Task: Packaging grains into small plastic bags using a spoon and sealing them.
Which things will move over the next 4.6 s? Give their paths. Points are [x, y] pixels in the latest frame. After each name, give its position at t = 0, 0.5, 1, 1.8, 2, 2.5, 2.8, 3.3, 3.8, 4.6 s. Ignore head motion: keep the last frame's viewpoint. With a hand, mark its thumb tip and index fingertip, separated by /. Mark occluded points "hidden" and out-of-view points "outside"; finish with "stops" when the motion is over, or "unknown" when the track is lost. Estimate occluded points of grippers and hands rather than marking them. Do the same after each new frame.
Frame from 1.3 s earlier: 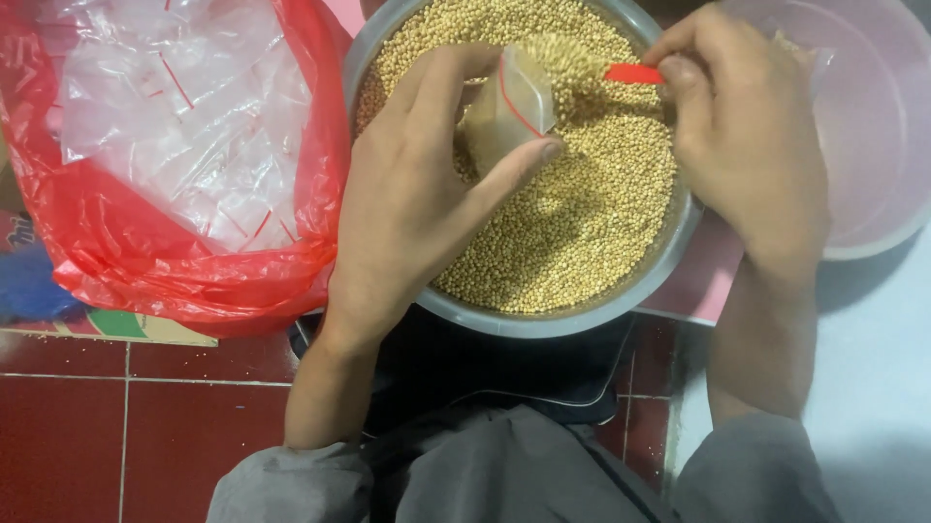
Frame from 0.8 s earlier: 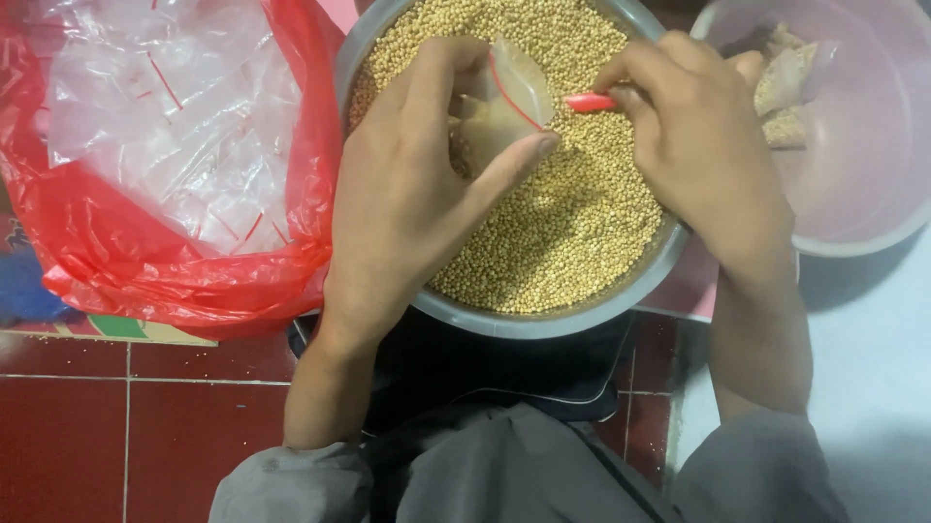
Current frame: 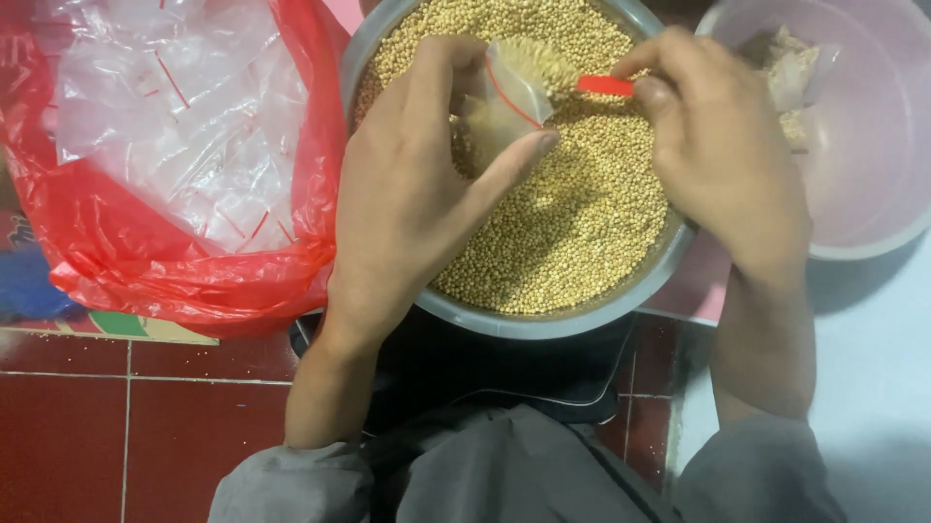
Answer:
red plastic spoon: [592, 84] [580, 95] [624, 11] [624, 12] [571, 94] [681, 9] [574, 68] [575, 68] [654, 13] [584, 61]
right hand: [656, 80]/[628, 65] [644, 97]/[615, 81] [699, 38]/outside [716, 60]/[675, 10] [645, 94]/[599, 72] [714, 42]/outside [647, 74]/[607, 56] [650, 71]/[605, 47] [706, 29]/outside [665, 75]/[622, 50]

